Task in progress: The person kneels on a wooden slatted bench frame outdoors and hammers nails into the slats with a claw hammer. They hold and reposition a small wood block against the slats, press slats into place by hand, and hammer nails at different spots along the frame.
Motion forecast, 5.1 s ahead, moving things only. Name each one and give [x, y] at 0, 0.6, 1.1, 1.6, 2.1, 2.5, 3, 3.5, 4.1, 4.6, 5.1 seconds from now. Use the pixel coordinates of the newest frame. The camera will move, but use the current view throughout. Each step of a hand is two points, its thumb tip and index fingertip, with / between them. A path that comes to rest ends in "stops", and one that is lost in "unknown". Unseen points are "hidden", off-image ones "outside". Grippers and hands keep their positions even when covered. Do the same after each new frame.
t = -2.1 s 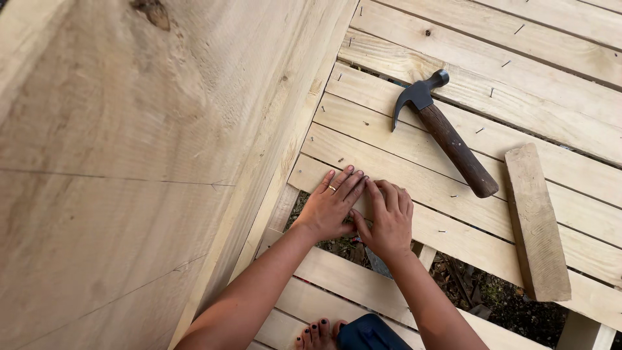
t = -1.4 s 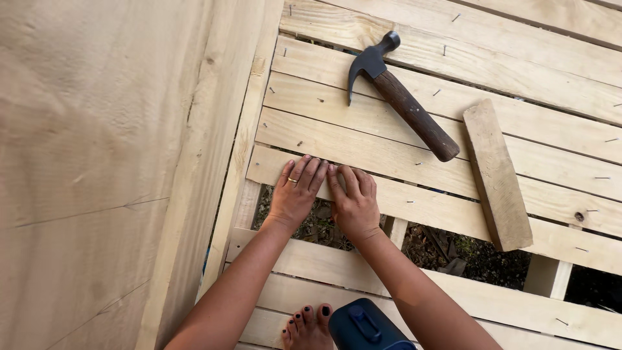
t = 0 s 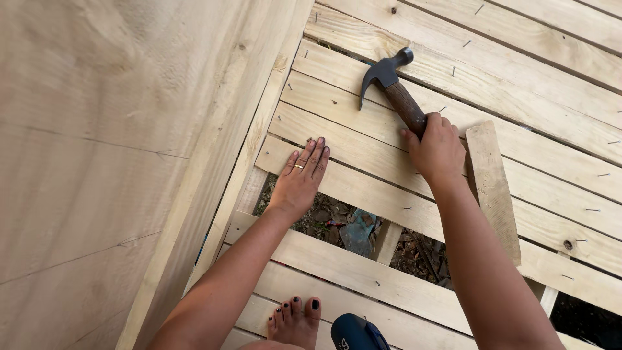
claw hammer with wooden handle: [403, 103] [365, 118] [426, 118] [362, 157] [308, 175] [308, 178] [305, 168] [306, 153] [297, 170] [405, 97] [417, 99]
left hand: [306, 180]/[324, 150] [319, 178]/[330, 149] [317, 179]/[330, 150] [319, 180]/[329, 150] [328, 185]/[328, 153] [329, 186]/[328, 153] [324, 181]/[329, 151] [324, 178]/[331, 147] [326, 182]/[329, 150] [314, 187]/[328, 149] [331, 161]/[327, 129]
right hand: [404, 132]/[427, 126] [363, 154]/[358, 148] [409, 161]/[412, 147] [360, 197]/[356, 187] [316, 206]/[323, 193] [317, 207]/[325, 192] [315, 200]/[326, 196] [318, 189]/[330, 191] [311, 195]/[328, 189] [411, 124]/[431, 112] [342, 169]/[356, 139]

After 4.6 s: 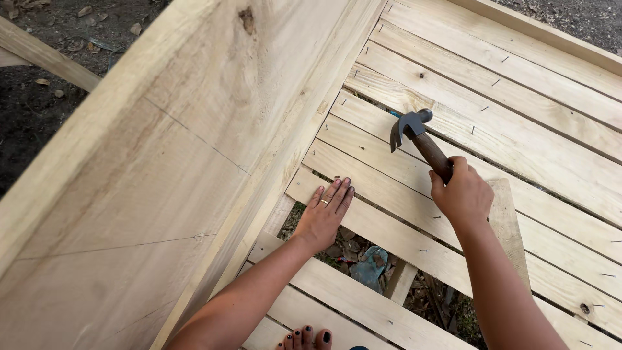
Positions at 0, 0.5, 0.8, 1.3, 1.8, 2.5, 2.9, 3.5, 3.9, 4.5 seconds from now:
claw hammer with wooden handle: [427, 148] [438, 151] [438, 151] [438, 151] [438, 151] [438, 151] [436, 148] [358, 169] [352, 160] [353, 165]
left hand: [333, 221]/[351, 186] [353, 198]/[352, 168] [350, 200]/[351, 171] [350, 192]/[351, 170] [351, 192]/[356, 165] [357, 186]/[356, 166] [358, 184]/[359, 165] [356, 190]/[352, 178] [359, 188]/[359, 167] [361, 194]/[359, 175]
right hand: [431, 173]/[449, 164] [364, 206]/[379, 180] [362, 208]/[374, 185] [355, 202]/[378, 179] [354, 203]/[376, 179] [357, 206]/[379, 178] [433, 166]/[454, 146] [371, 193]/[374, 198] [362, 185]/[368, 190] [359, 186]/[365, 188]

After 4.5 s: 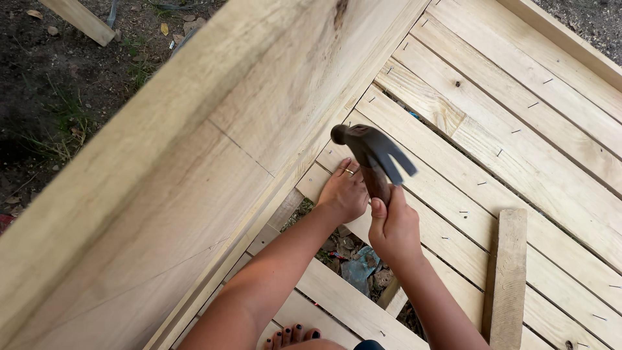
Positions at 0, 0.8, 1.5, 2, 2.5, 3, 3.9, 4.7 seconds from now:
claw hammer with wooden handle: [373, 171] [379, 175] [365, 161] [378, 166] [487, 160] [485, 158] [493, 165] [493, 165]
left hand: [369, 195]/[369, 175] [371, 196]/[377, 174] [370, 190]/[383, 163] [371, 201]/[384, 190] [355, 181]/[365, 176] [380, 166]/[384, 139] [376, 175]/[380, 148] [387, 177]/[398, 150]
right hand: [375, 194]/[379, 195] [376, 191]/[382, 197] [368, 180]/[381, 188] [375, 187]/[387, 191] [479, 176]/[493, 187] [476, 169]/[503, 160] [384, 187]/[400, 168] [378, 198]/[393, 178]

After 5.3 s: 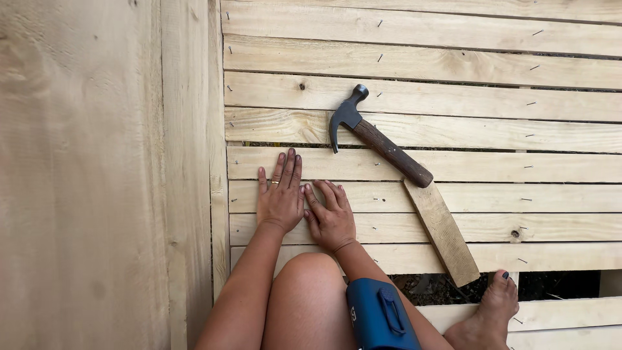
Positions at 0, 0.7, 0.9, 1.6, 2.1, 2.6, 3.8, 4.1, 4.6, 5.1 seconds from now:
claw hammer with wooden handle: [374, 137] [376, 128] [358, 129] [284, 195] [293, 187] [329, 128] [324, 134] [322, 129] [300, 181] [291, 193]
left hand: [303, 188]/[297, 157] [308, 183]/[305, 152] [310, 181]/[306, 151] [311, 180]/[307, 147] [309, 174]/[312, 142] [311, 180]/[316, 150] [313, 185]/[315, 154] [311, 181]/[315, 151] [319, 185]/[318, 156] [321, 188]/[314, 152]
right hand: [307, 212]/[305, 188] [392, 152]/[413, 152] [373, 165]/[377, 176] [314, 216]/[321, 206] [313, 207]/[324, 198] [344, 156]/[361, 143] [249, 200]/[238, 182] [324, 143]/[338, 123] [309, 203]/[317, 197] [301, 209]/[304, 195]

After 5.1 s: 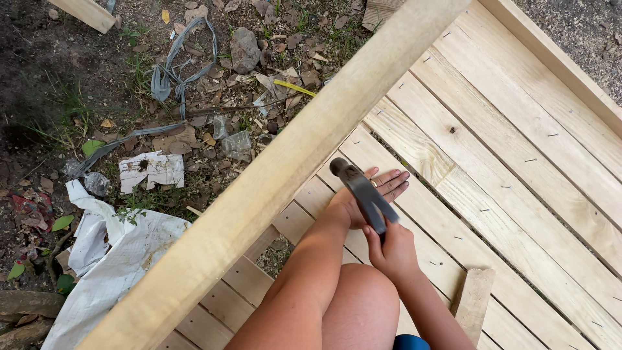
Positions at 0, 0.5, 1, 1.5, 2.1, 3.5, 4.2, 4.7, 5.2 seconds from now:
claw hammer with wooden handle: [367, 202] [370, 188] [389, 200] [355, 191] [433, 177] [496, 186] [497, 176] [406, 182] [383, 176]
left hand: [384, 217]/[403, 185] [385, 209]/[406, 182] [383, 210]/[404, 190] [388, 208]/[408, 183] [376, 204]/[404, 188] [369, 203]/[380, 169] [372, 202]/[384, 168] [377, 204]/[388, 167] [364, 207]/[382, 183]
right hand: [365, 221]/[374, 212] [372, 213]/[381, 212] [374, 211]/[377, 204] [361, 211]/[374, 204] [431, 200]/[442, 199] [387, 180]/[430, 161] [485, 189]/[501, 202] [389, 200]/[389, 209] [378, 198]/[382, 203]

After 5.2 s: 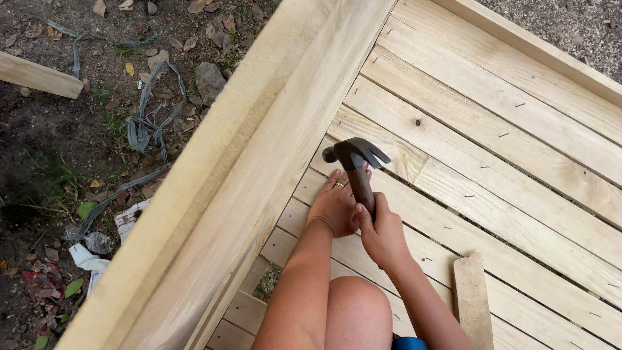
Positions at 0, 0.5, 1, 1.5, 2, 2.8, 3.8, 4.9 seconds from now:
claw hammer with wooden handle: [360, 182] [371, 172] [388, 166] [354, 180] [391, 158] [480, 140] stops
left hand: [354, 212]/[367, 184] [361, 210]/[365, 178] [364, 207]/[367, 171] [361, 207]/[367, 172] [364, 207]/[368, 170] [363, 201]/[373, 170] [357, 183]/[369, 157] [377, 173]/[385, 142]
right hand: [361, 204]/[366, 208] [370, 199]/[377, 200] [379, 194]/[387, 196] [364, 206]/[378, 197] [390, 179]/[408, 175] [448, 250]/[459, 201] [413, 175]/[424, 171] [391, 188]/[409, 162]

